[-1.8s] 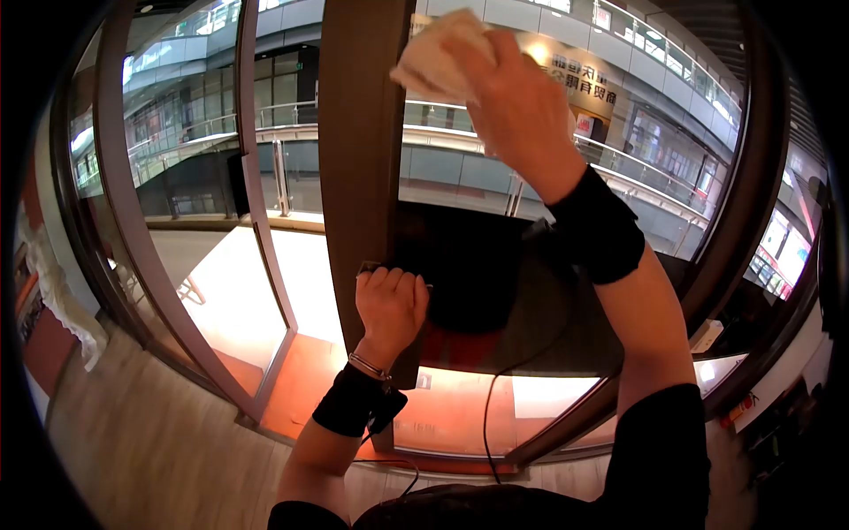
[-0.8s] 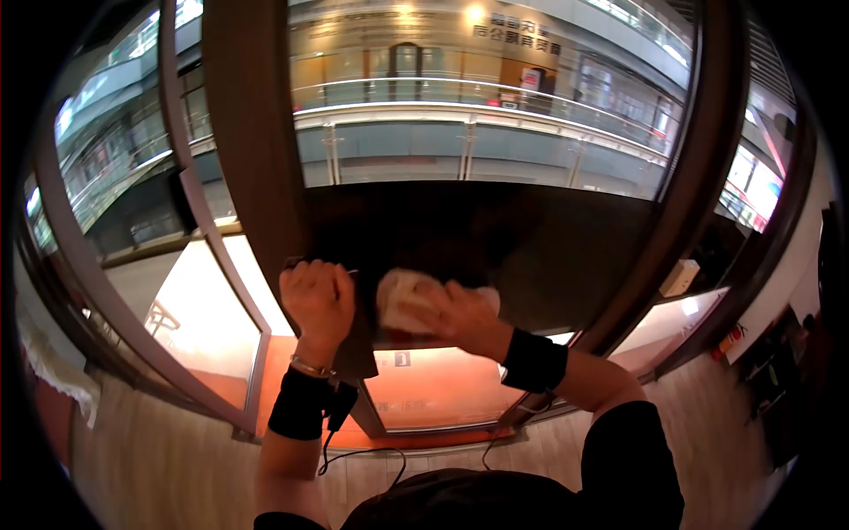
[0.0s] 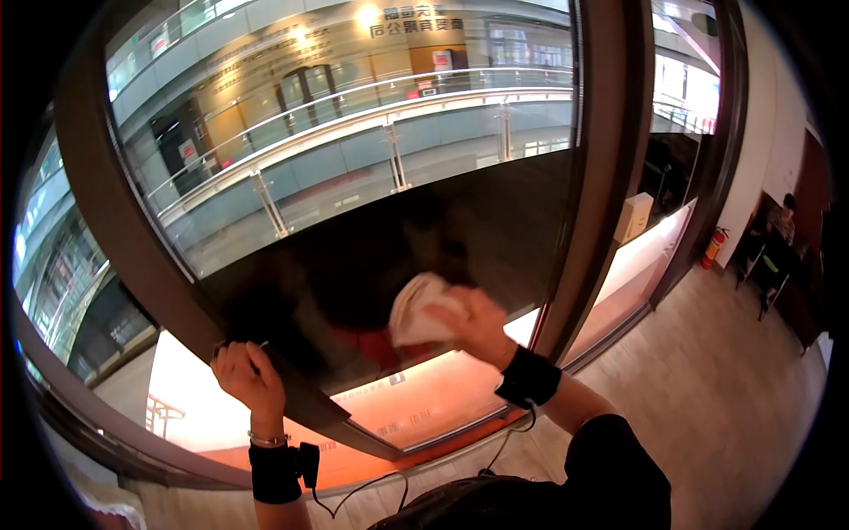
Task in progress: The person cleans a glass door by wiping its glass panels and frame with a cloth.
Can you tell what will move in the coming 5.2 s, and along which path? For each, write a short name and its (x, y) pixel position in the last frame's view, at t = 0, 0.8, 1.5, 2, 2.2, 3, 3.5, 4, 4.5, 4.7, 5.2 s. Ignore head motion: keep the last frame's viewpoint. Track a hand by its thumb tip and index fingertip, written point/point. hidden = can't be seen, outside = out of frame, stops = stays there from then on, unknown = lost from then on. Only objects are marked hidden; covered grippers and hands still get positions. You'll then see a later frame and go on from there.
white cleaning cloth: (422, 311) (540, 263) (511, 344) (514, 354) (478, 370) (443, 377) (370, 436) (358, 394) (367, 416) (361, 409) (362, 409)
right hand: (447, 320)/(429, 305) (529, 283)/(560, 256) (508, 338)/(534, 333) (511, 351)/(535, 346) (486, 357)/(491, 362) (454, 362)/(448, 363) (361, 424)/(357, 427) (364, 396)/(364, 377) (367, 412)/(382, 410) (361, 406)/(375, 400) (362, 407)/(376, 400)

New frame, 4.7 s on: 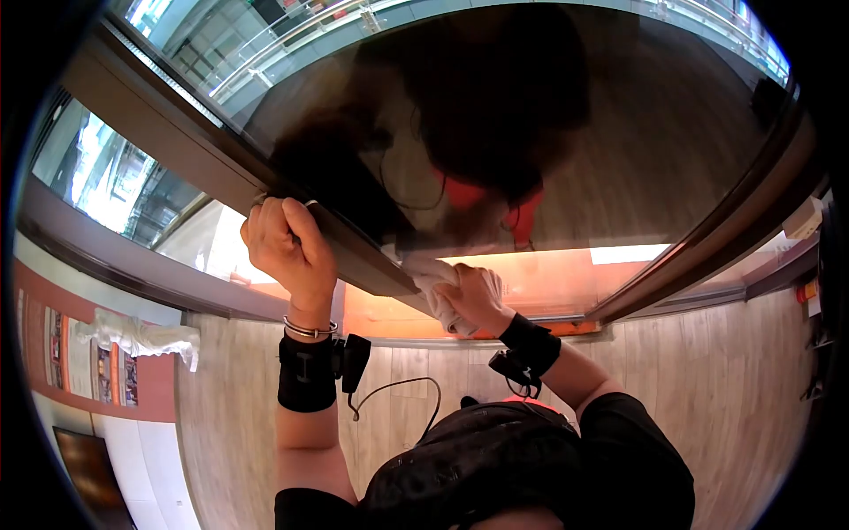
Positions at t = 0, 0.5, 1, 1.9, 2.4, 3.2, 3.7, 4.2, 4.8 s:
white cleaning cloth: (436, 289) (438, 289) (373, 227) (471, 252) (733, 215) (658, 186) (741, 168) (770, 159) hidden
right hand: (437, 287)/(457, 282) (438, 288)/(458, 281) (378, 231)/(412, 215) (484, 265)/(510, 251) (737, 227)/(739, 228) (653, 234)/(687, 186) (729, 199)/(772, 169) (763, 173)/(790, 148) unknown

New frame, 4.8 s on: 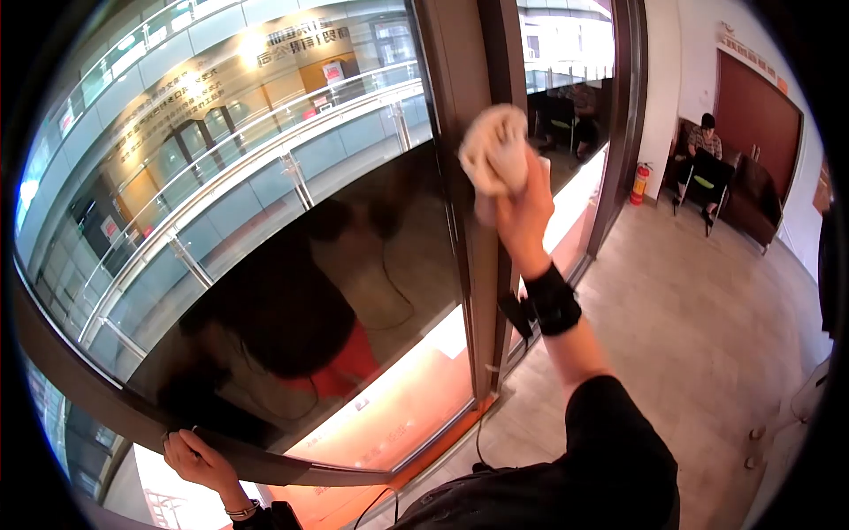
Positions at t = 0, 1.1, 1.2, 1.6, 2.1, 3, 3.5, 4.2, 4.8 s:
white cleaning cloth: (494, 155) (485, 346) (478, 369) (453, 372) (395, 393) (351, 438) (325, 462) (382, 410) (431, 369)
left hand: (179, 430)/(191, 440) (166, 436)/(171, 447) (165, 436)/(169, 448) (161, 442)/(152, 439) (167, 436)/(174, 442) (200, 426)/(195, 428) (197, 425)/(194, 428) (194, 426)/(190, 428) (191, 428)/(188, 427)
right hand: (499, 185)/(522, 145) (482, 344)/(488, 337) (480, 359)/(481, 356) (452, 362)/(456, 362) (405, 406)/(406, 382) (366, 444)/(359, 424) (343, 465)/(329, 452) (386, 421)/(390, 402) (431, 387)/(440, 365)

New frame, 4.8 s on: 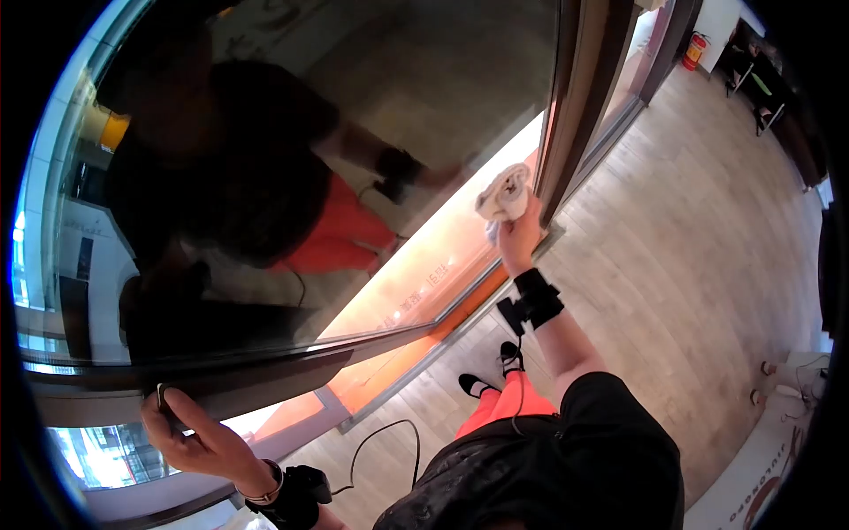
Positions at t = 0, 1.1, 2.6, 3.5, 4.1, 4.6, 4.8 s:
white cleaning cloth: (504, 197) (537, 166) (407, 208) (265, 6) (98, 273) (301, 333) (332, 343)
left hand: (162, 392)/(162, 387) (164, 383)/(170, 393) (163, 394)/(164, 404) (167, 404)/(164, 409) (168, 410)/(160, 412) (168, 426)/(162, 424) (170, 421)/(153, 417)
right hand: (503, 223)/(517, 192) (535, 180)/(549, 160) (435, 229)/(432, 187) (358, 22)/outside (165, 223)/(46, 215) (360, 329)/(286, 319) (347, 364)/(299, 331)

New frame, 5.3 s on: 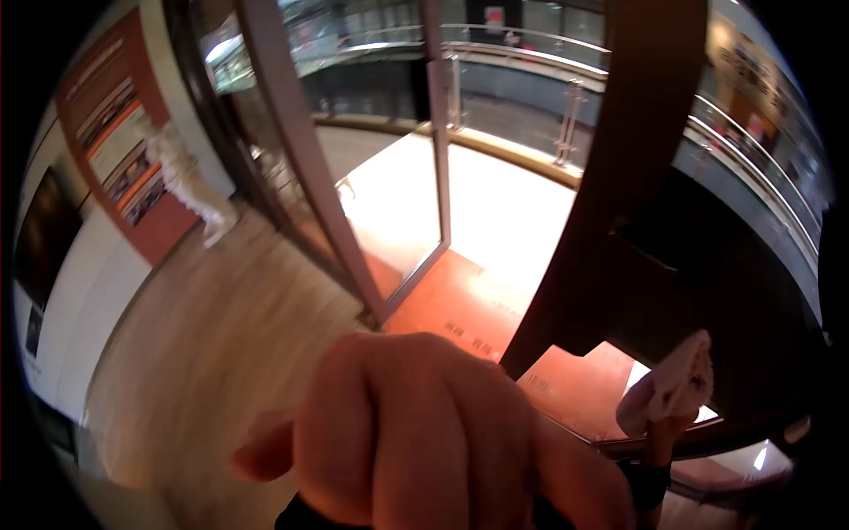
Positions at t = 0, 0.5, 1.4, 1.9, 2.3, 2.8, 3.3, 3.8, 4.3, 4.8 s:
white cleaning cloth: (670, 387) (656, 407) (283, 324) (233, 231) (230, 184) (231, 157) (263, 107) (244, 100) (247, 93) (234, 41)
left hand: (277, 480)/(371, 500) outside unknown
right hand: (652, 391)/(676, 372) (636, 381)/(664, 358) (283, 331)/(275, 280) (227, 234)/(240, 215) (224, 186)/(236, 174) (229, 158)/(239, 142) (262, 109)/(265, 99) (248, 108)/(243, 94) (249, 103)/(243, 89) (234, 41)/(226, 36)

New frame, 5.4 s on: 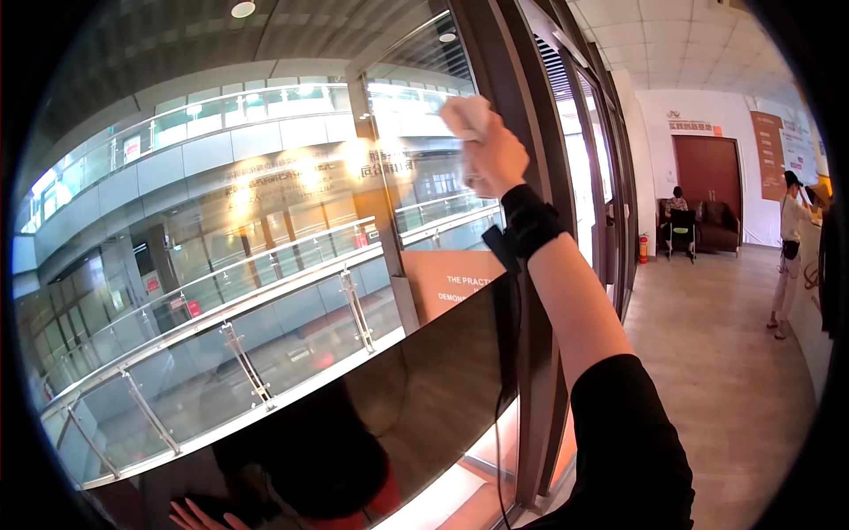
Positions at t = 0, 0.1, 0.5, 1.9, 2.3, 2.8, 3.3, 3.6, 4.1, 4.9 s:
white cleaning cloth: (468, 132) (485, 139) (270, 331) (423, 386) (505, 283) (420, 367) (373, 199) (347, 317) (352, 286) (398, 356)
right hand: (473, 140)/(487, 118) (485, 133)/(498, 115) (315, 322)/(268, 292) (447, 399)/(435, 367) (505, 294)/(522, 262) (451, 369)/(423, 342) (407, 231)/(401, 183) (391, 320)/(358, 292) (392, 306)/(369, 261) (424, 370)/(406, 329)

